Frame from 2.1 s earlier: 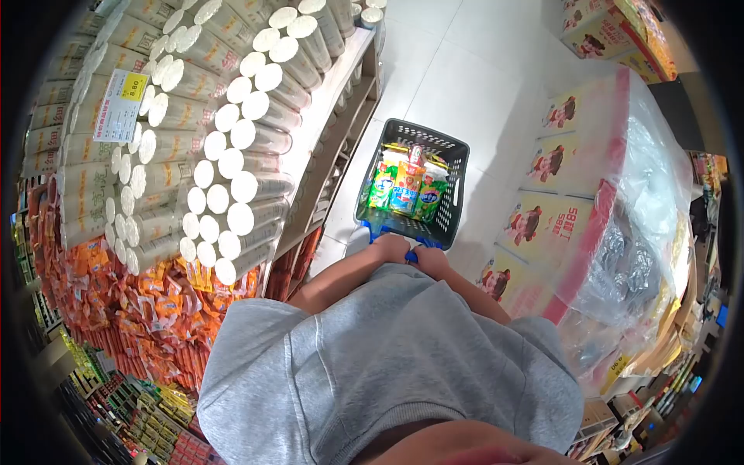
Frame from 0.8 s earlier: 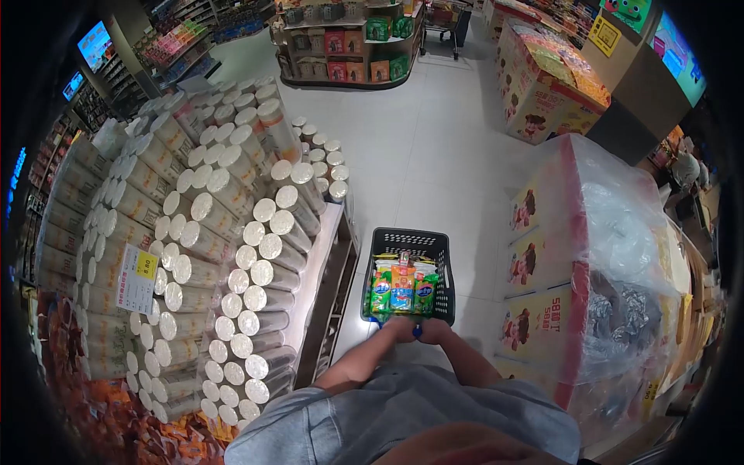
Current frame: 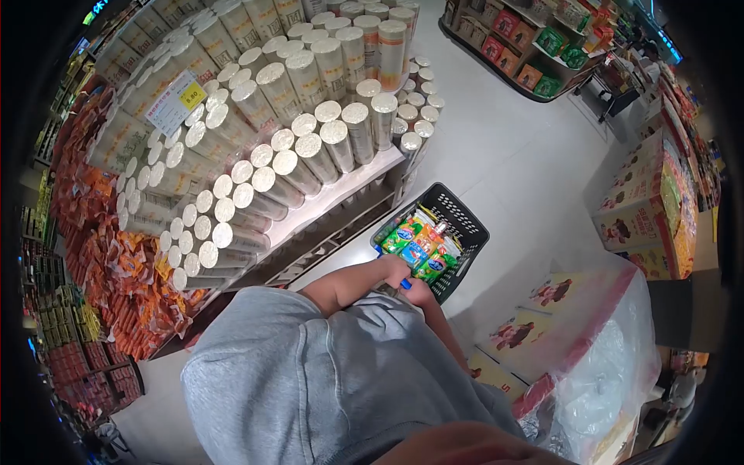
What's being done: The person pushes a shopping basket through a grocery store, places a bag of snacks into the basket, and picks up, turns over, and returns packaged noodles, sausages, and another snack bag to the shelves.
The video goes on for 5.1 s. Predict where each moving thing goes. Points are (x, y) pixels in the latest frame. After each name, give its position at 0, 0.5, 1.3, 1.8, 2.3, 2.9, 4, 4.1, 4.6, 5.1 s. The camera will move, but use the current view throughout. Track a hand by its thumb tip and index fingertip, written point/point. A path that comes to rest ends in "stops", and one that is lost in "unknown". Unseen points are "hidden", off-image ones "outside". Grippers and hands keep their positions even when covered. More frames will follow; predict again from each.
white cylindrical pack of dried noodles: (320, 162) (320, 162) (323, 159) (325, 173) (341, 189) (448, 216) (412, 260) (412, 254) (404, 248) (392, 254)
left hand: (396, 288)/(396, 281) (402, 282)/(409, 265) (319, 165)/(309, 144) (325, 170)/(312, 159) (343, 180)/(321, 160) (460, 217)/(468, 172) (427, 200)/(457, 234) (428, 202)/(454, 228) (416, 204)/(436, 221) (394, 212)/(421, 226)
right hand: (398, 288)/(403, 288) (412, 278)/(416, 273) (416, 278)/(421, 280) (418, 280)/(423, 281) (346, 200)/(344, 159) (412, 238)/(429, 206) (413, 284)/(440, 241) (414, 281)/(442, 239) (406, 278)/(428, 237) (399, 285)/(415, 241)

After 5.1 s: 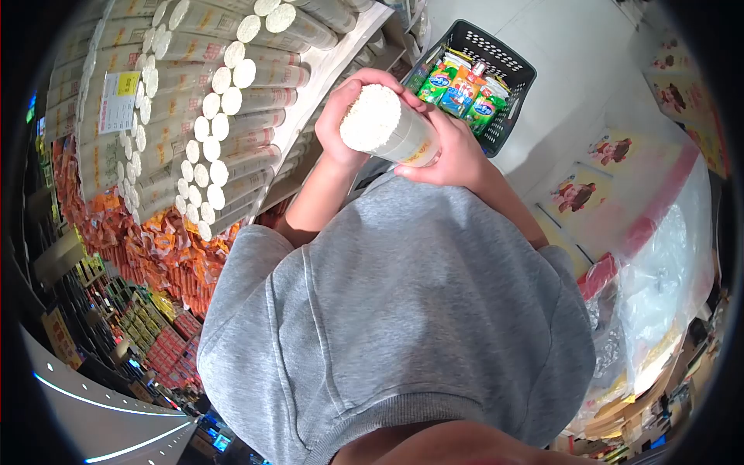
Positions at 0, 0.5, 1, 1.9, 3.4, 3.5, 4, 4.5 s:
white cylindrical pack of dried noodles: (391, 127) (432, 132) (456, 125) (429, 110) (388, 120) (394, 121) (418, 123) (382, 123)
left hand: (347, 81)/(397, 86) (405, 66)/(448, 81) (442, 60)/(475, 78) (397, 55)/(440, 64) (343, 79)/(387, 79) (351, 79)/(398, 79) (432, 156)/(428, 76) (293, 106)/(296, 70)
right hand: (400, 170)/(409, 106) (428, 174)/(446, 127) (448, 164)/(470, 118) (427, 156)/(443, 100) (398, 164)/(409, 109) (403, 166)/(414, 108) (418, 168)/(432, 105) (493, 119)/(494, 83)

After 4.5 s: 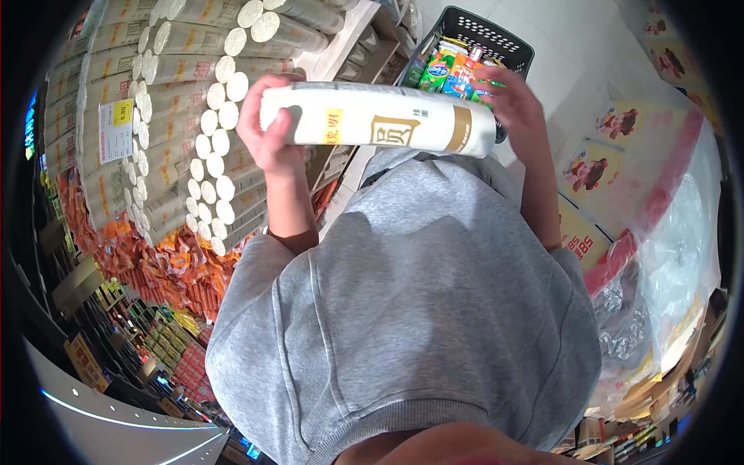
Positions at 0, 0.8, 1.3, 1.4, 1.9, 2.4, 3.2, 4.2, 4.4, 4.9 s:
white cylindrical pack of dried noodles: (378, 120) (409, 179) (401, 168) (402, 167) (390, 161) (405, 117) (387, 115) (412, 134) (404, 142) (423, 145)
left hand: (282, 114)/(281, 77) (380, 378)/(293, 450) (360, 377)/(294, 410) (359, 371)/(303, 398) (349, 365)/(335, 368) (348, 380)/(350, 348) (307, 110)/(297, 86) (346, 116)/(336, 102) (397, 151)/(384, 134) (433, 157)/(443, 125)

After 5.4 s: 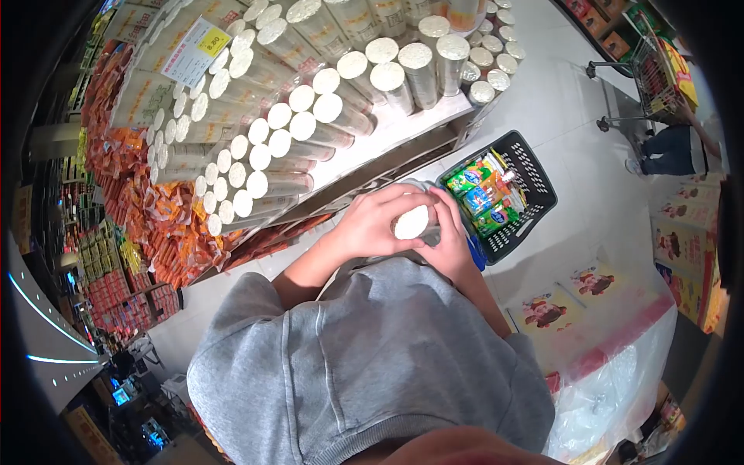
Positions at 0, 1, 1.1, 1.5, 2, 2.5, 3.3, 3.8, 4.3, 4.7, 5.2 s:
black wheeled shopping basket with blue handle: (495, 195) (495, 195) (495, 195) (495, 195) (494, 192) (494, 195) (482, 214) (464, 234) (455, 257) (458, 261) (451, 258)
white cylindrical pack of dried noodles: (417, 223) (387, 106) (384, 107) (374, 102) stops
left hand: (420, 244)/(430, 202) (357, 97)/(354, 79) (354, 93)/(350, 79) (350, 117)/(351, 103) (440, 229)/(448, 221) (448, 241)/(447, 227) (451, 299)/(450, 288) (485, 327)/(484, 322) (533, 312)/(526, 307) (542, 307)/(533, 304) (531, 293)/(521, 291)
right hand: (411, 238)/(430, 195) (357, 120)/(377, 91) (354, 122)/(374, 92) (424, 173)/(442, 148) (445, 230)/(450, 232) (443, 247)/(448, 249) (458, 297)/(464, 288) (503, 325)/(504, 315) (532, 308)/(527, 302) (539, 303)/(530, 297) (536, 303)/(524, 300)

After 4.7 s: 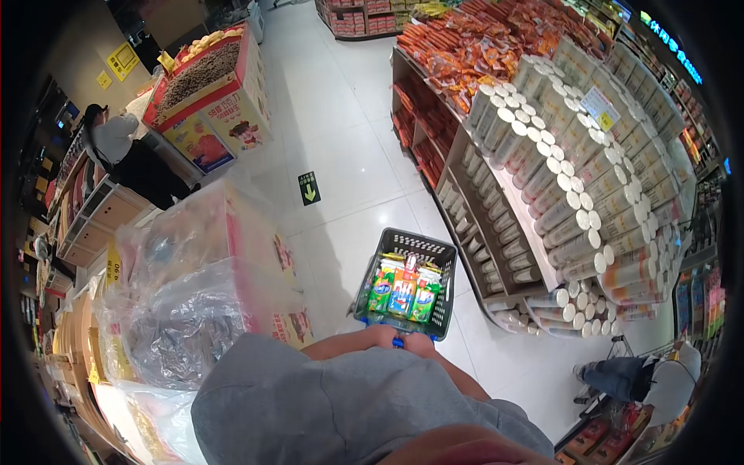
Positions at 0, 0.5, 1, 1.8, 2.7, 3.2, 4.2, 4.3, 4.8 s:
black wheeled shopping basket with blue handle: (406, 285) (409, 276) (410, 257) (402, 227) (398, 184) (396, 153) (375, 104) (374, 101) (367, 80)
left hand: (396, 351)/(393, 344) (402, 342)/(400, 334) (409, 324)/(408, 320) (414, 293)/(412, 291) (405, 243)/(401, 240) (400, 197)/(395, 197) (383, 131)/(382, 131) (381, 128)/(380, 128) (367, 101)/(364, 101)
right hand: (398, 349)/(399, 341) (405, 342)/(403, 331) (418, 321)/(420, 316) (429, 290)/(434, 285) (419, 237)/(425, 233) (413, 199)/(417, 198) (393, 132)/(397, 129) (391, 128)/(396, 125) (379, 96)/(377, 90)

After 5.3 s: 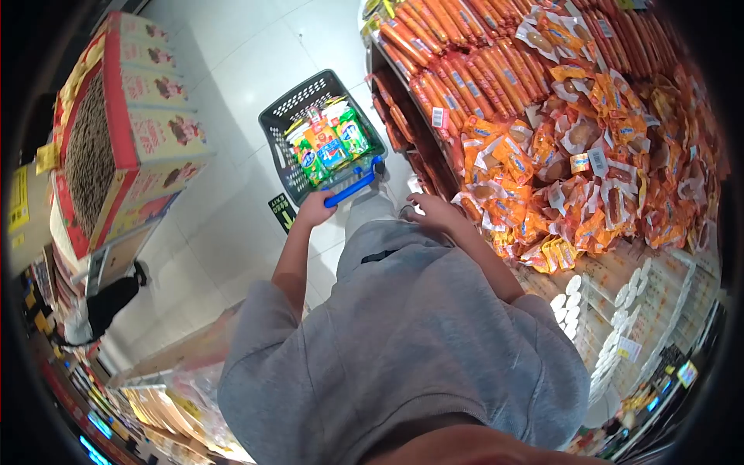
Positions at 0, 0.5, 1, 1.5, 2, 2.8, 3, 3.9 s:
bunch of orange-wrapped sausages: (511, 72) (511, 72) (511, 72) (511, 72) (511, 72) (511, 72) (492, 73) (525, 80)
left hand: (335, 207)/(335, 202) (386, 120)/(376, 110) (414, 165)/(418, 155) (450, 165)/(472, 152) (459, 399)/outside (471, 102)/(471, 99) (473, 93)/(469, 87) (502, 101)/(498, 80)
right hand: (411, 216)/(410, 199) (490, 94)/(511, 72) (481, 171)/(514, 156) (484, 166)/(518, 148) (484, 163)/(521, 148) (492, 88)/(510, 71) (486, 91)/(499, 75) (517, 110)/(529, 90)

